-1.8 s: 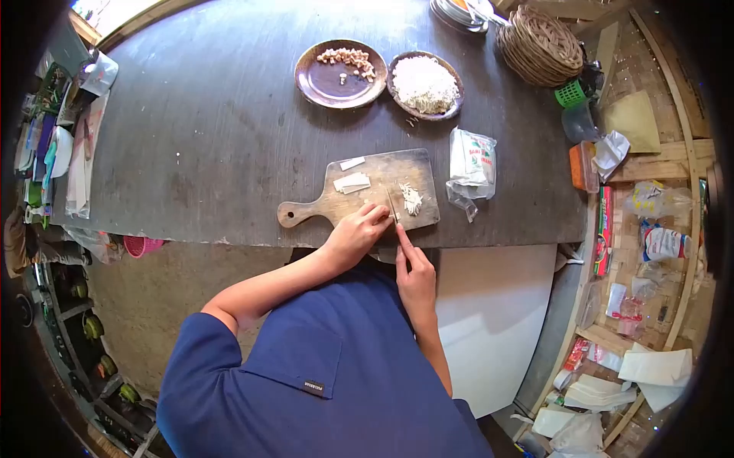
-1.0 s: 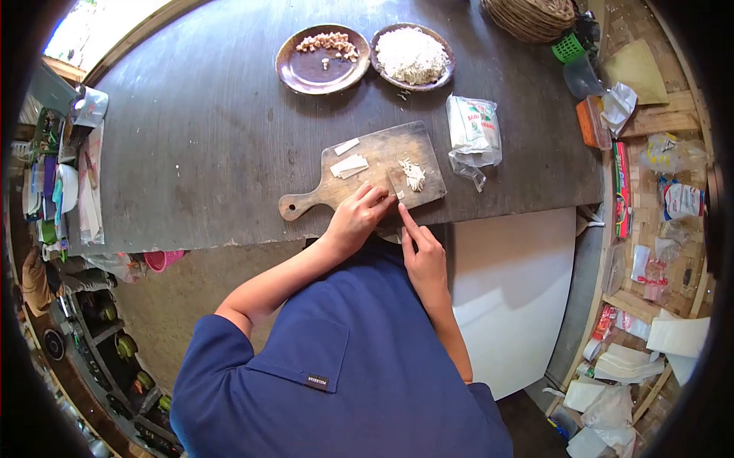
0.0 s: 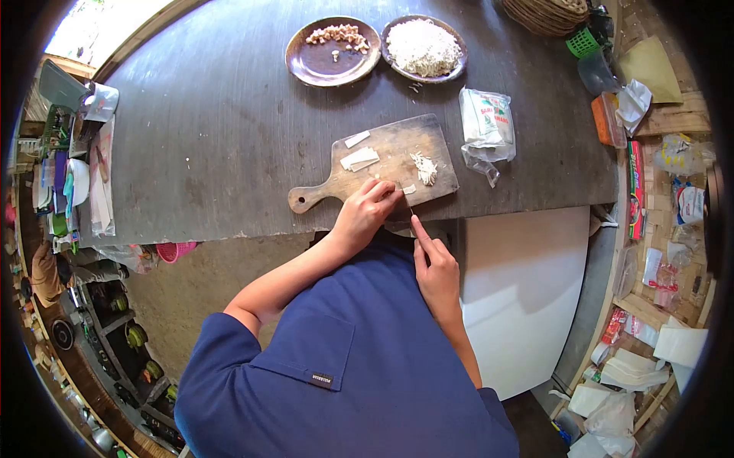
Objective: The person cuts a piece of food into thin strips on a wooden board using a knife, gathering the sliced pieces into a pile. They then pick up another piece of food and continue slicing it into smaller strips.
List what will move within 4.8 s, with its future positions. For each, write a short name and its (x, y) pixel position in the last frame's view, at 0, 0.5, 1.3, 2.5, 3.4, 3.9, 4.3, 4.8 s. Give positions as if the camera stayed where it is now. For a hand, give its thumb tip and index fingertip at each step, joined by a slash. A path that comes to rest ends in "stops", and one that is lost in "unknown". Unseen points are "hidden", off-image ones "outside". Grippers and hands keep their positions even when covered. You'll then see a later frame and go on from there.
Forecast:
small kitchen knife: (409, 208) (406, 202) (404, 201) (405, 208) (399, 198) (396, 190) (393, 190) (397, 204)
right hand: (414, 243)/(412, 215) (413, 237)/(411, 209) (411, 236)/(409, 207) (407, 242)/(407, 214) (403, 234)/(405, 205) (400, 225)/(400, 195) (398, 225)/(398, 195) (404, 236)/(402, 207)

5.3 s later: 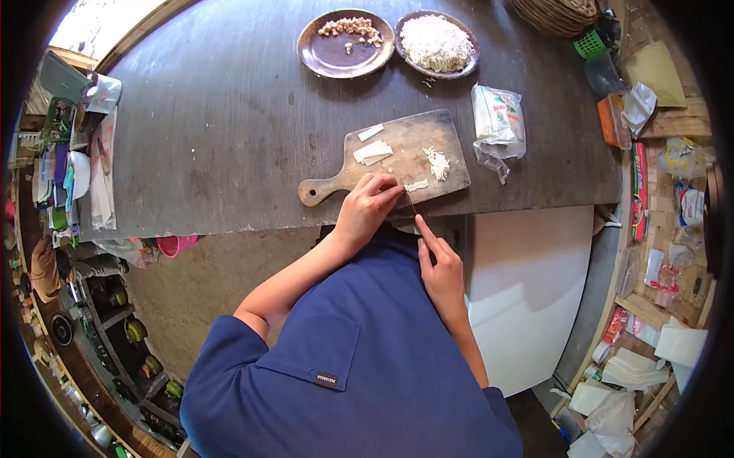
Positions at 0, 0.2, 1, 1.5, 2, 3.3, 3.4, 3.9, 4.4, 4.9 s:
small kitchen knife: (414, 208) (408, 194) (407, 194) (411, 192) (411, 202) (441, 189) (438, 193) (437, 209) stops
flat white food strip: hidden hidden hidden (372, 147) (370, 149) (416, 176) (421, 187) stops
left hand: (395, 199)/(400, 189) (395, 199)/(401, 189) (395, 197)/(399, 187) (382, 177)/(386, 169) (358, 166)/(359, 151) (404, 185)/(407, 177) (414, 197)/(418, 186) (410, 200)/(427, 184) stops
right hand: (420, 241)/(419, 212) (416, 230)/(415, 201) (415, 228)/(414, 200) (419, 225)/(418, 197) (420, 236)/(417, 207) (444, 218)/(446, 194) (441, 223)/(444, 197) (440, 243)/(443, 216) stops

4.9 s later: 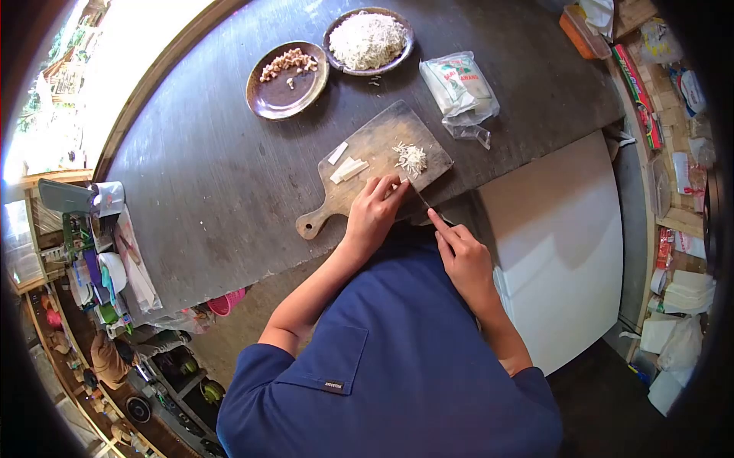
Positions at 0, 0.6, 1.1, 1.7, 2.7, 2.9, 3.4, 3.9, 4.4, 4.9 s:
small kitchen knife: (424, 204) (421, 197) (419, 196) (414, 187) (419, 200) (415, 194) (414, 191) (411, 190) (411, 192) (414, 199)
right hand: (437, 237)/(430, 209) (433, 230)/(428, 202) (433, 225)/(427, 199) (425, 218)/(419, 190) (430, 233)/(424, 205) (428, 227)/(422, 200) (427, 225)/(421, 198) (425, 222)/(418, 195) (423, 224)/(417, 197) (423, 230)/(418, 203)

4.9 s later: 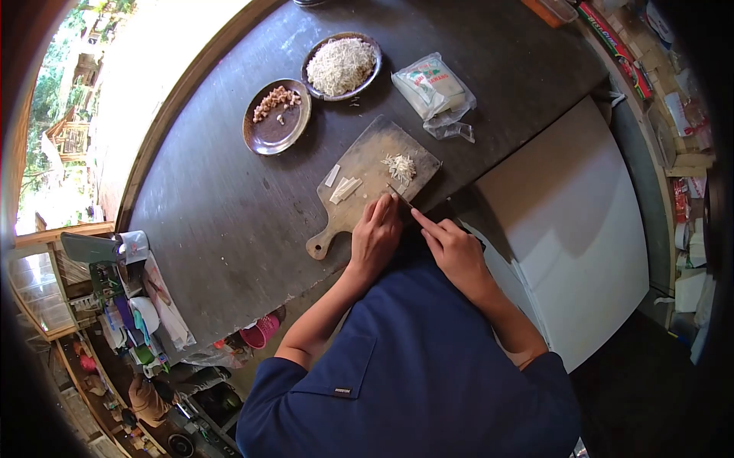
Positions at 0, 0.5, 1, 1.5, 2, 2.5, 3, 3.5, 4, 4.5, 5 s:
small kitchen knife: (407, 205) (409, 207) (403, 201) (396, 195) (394, 195) (395, 198) (401, 206) (399, 207) (403, 211) (397, 205) (398, 205)
right hand: (422, 233)/(412, 208) (425, 237)/(414, 213) (420, 231)/(409, 206) (415, 225)/(403, 199) (409, 222)/(398, 197) (412, 223)/(399, 199) (420, 231)/(407, 209) (416, 232)/(404, 208) (425, 237)/(410, 213) (421, 231)/(407, 208) (424, 232)/(405, 209)

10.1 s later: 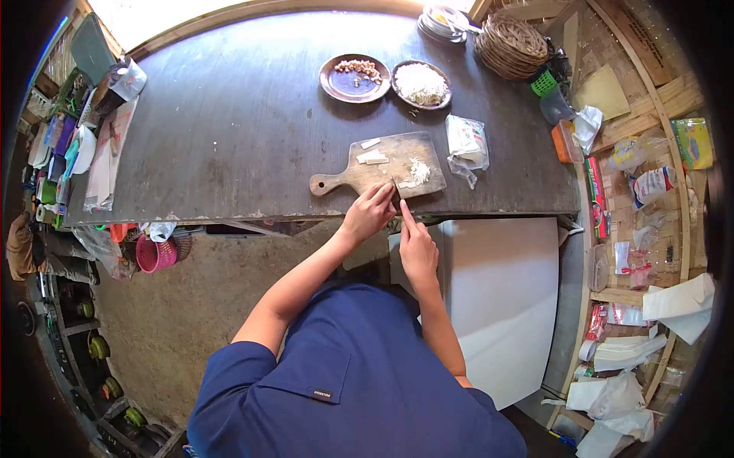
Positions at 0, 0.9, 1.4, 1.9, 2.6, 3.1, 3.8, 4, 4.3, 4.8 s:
small kitchen knife: (399, 196) (398, 194) (397, 192) (399, 195) (403, 199) (408, 192) (422, 198) (420, 198) (421, 204) (425, 195)
flat white food strip: hidden hidden hidden (371, 155) (371, 155) (373, 154) (383, 159) (394, 175) (398, 183) (405, 187)
left hand: (389, 207)/(392, 188) (389, 208)/(391, 187) (388, 207)/(390, 187) (388, 206)/(388, 188) (384, 188)/(383, 182) (379, 164)/(379, 153) (381, 166)/(385, 160) (388, 179)/(388, 175) (396, 188)/(395, 184) (402, 191)/(402, 185)
right hand: (402, 225)/(403, 201) (402, 222)/(402, 199) (403, 220)/(403, 198) (404, 221)/(402, 198) (413, 226)/(412, 204) (415, 215)/(411, 195) (426, 221)/(423, 201) (430, 223)/(424, 204) (428, 234)/(425, 216) (428, 222)/(428, 201)

